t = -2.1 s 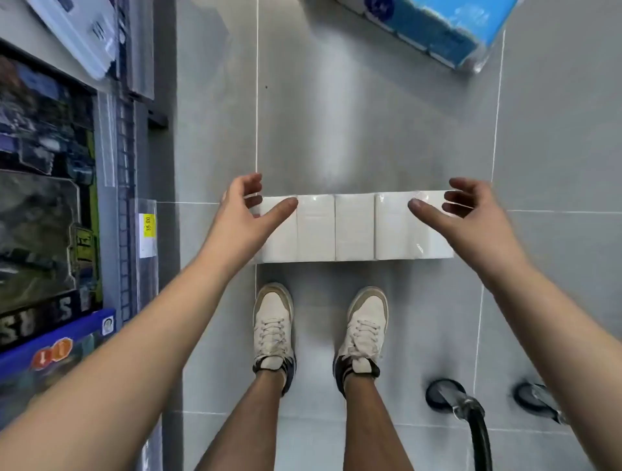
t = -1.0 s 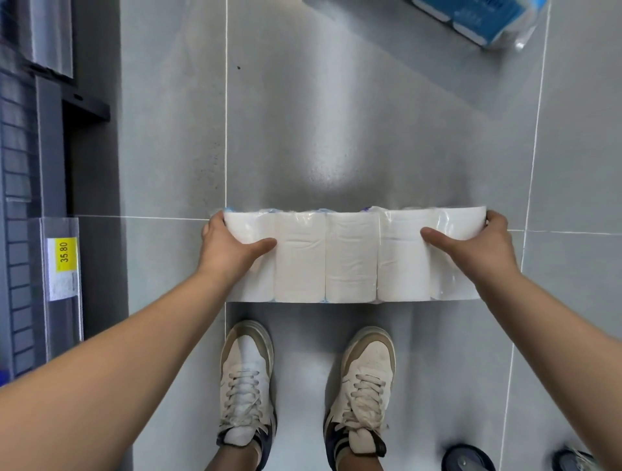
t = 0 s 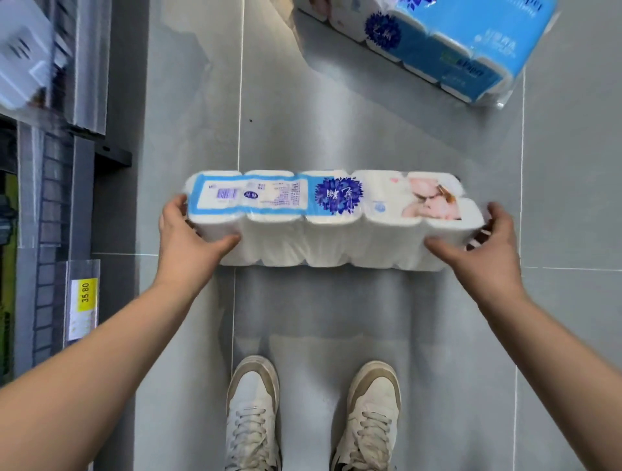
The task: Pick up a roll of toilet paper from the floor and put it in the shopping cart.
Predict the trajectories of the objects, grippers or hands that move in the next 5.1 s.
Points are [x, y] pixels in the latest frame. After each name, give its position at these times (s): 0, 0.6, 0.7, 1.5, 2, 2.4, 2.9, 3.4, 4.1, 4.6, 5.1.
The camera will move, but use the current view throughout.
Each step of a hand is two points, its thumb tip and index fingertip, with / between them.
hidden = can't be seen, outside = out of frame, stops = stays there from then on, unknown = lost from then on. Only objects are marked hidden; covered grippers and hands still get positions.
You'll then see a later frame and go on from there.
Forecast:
blue and white toilet paper pack: [333, 216] [325, 248] [325, 245] hidden hidden hidden hidden hidden hidden hidden hidden
left hand: [241, 237]/[188, 198] [252, 268]/[227, 205] [250, 264]/[224, 202] unknown
right hand: [424, 239]/[485, 203] [408, 273]/[424, 213] [409, 270]/[426, 215] unknown

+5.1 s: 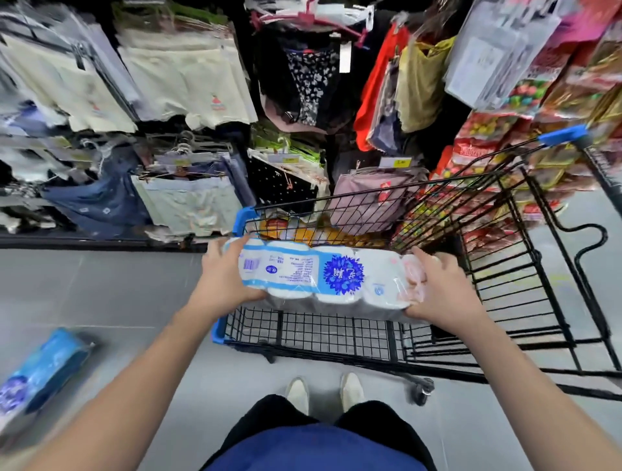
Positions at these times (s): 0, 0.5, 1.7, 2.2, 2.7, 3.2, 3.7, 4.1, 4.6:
blue and white toilet paper pack: [328, 277] [340, 297] [335, 322] [331, 330] [331, 330] [331, 330] hidden hidden hidden
left hand: [268, 295]/[246, 235] [293, 319]/[271, 269] [284, 324]/[272, 283] [306, 215]/[278, 182] [63, 198]/outside unknown
right hand: [400, 314]/[417, 248] [396, 330]/[407, 278] [374, 313]/[379, 293] [356, 215]/[358, 190] [141, 191]/[132, 130] outside unknown

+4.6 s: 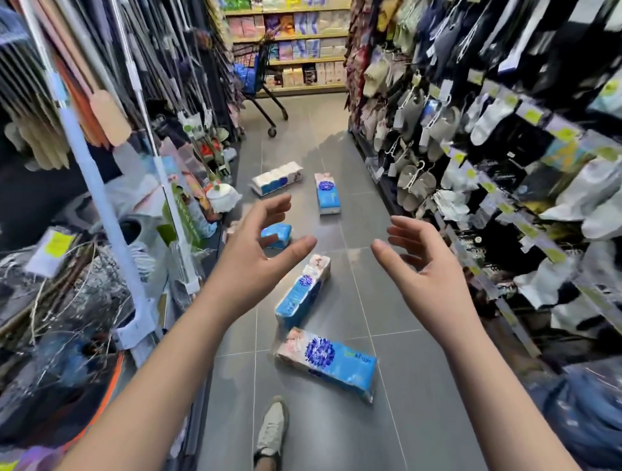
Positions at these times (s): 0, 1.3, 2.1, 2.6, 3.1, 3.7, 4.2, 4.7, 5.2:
blue and white toilet paper pack: [327, 360] [327, 360] [327, 360] [327, 360] [329, 357] [327, 361] [333, 358] [348, 336] [343, 337]
left hand: [313, 238]/[293, 197] [334, 229]/[328, 218] [323, 311]/[314, 303] [315, 328]/[305, 320] [309, 334]/[296, 324] [308, 334]/[298, 333] [311, 334]/[302, 331] [324, 318]/[314, 313] [320, 327]/[304, 313]
right hand: [376, 245]/[390, 220] [365, 237]/[376, 231] [352, 324]/[361, 322] [351, 339]/[361, 339] [357, 351]/[370, 350] [356, 359]/[375, 360] [360, 352]/[379, 357] [372, 336]/[392, 339] [366, 358]/[388, 358]

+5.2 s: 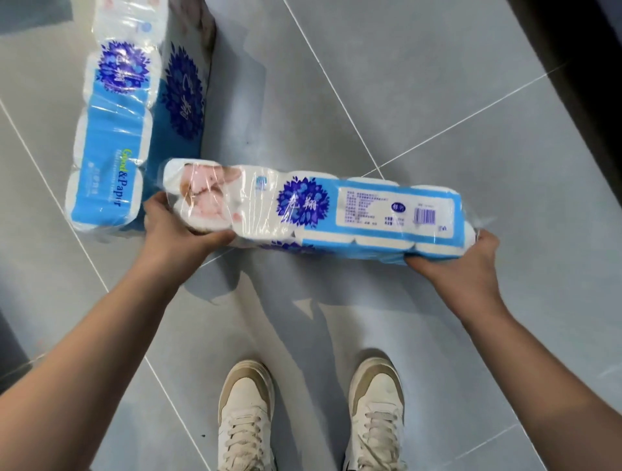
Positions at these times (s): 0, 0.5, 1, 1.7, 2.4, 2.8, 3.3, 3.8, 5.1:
left hand: [237, 231]/[175, 195] [234, 244]/[186, 168] [226, 242]/[203, 171] unknown
right hand: [404, 257]/[459, 231] [392, 265]/[436, 189] [404, 259]/[428, 189] unknown

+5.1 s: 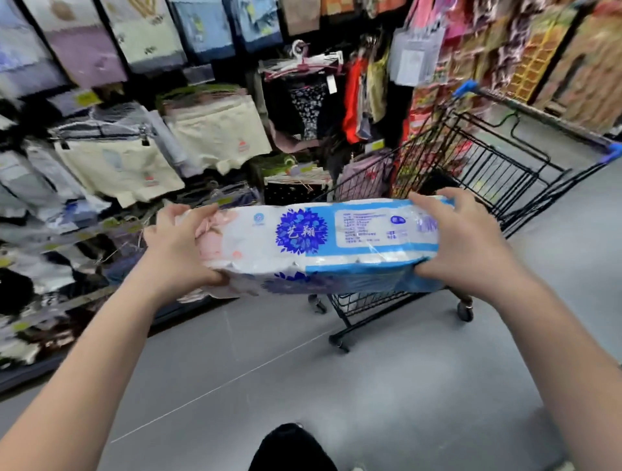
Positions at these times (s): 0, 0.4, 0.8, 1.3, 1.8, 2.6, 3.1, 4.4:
blue and white toilet paper pack: [315, 246] [404, 188] [414, 140] [421, 132] [429, 135] [387, 200] [388, 226] [398, 207]
left hand: [225, 278]/[216, 207] [312, 218]/[312, 158] [340, 177]/[339, 128] [359, 177]/[345, 135] [380, 185]/[353, 153] [361, 232]/[336, 211] [364, 256]/[342, 232] [354, 157]/[335, 143]
right hand: [414, 271]/[413, 195] [479, 230]/[487, 167] [481, 179]/[485, 128] [467, 160]/[462, 120] [458, 155]/[445, 124] [420, 210]/[409, 185] [422, 234]/[410, 210] [393, 145]/[384, 126]

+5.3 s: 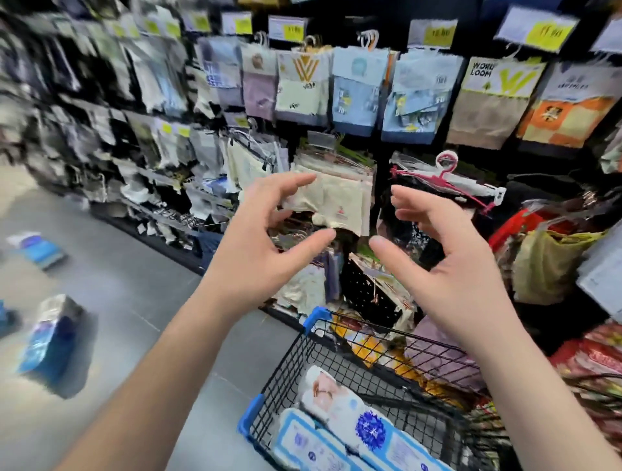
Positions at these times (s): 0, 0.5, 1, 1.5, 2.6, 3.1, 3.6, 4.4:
left hand: [329, 233]/[318, 179] [141, 330]/[100, 273] outside outside outside outside outside outside
right hand: [378, 244]/[392, 194] [217, 311]/[220, 246] outside outside outside outside outside outside

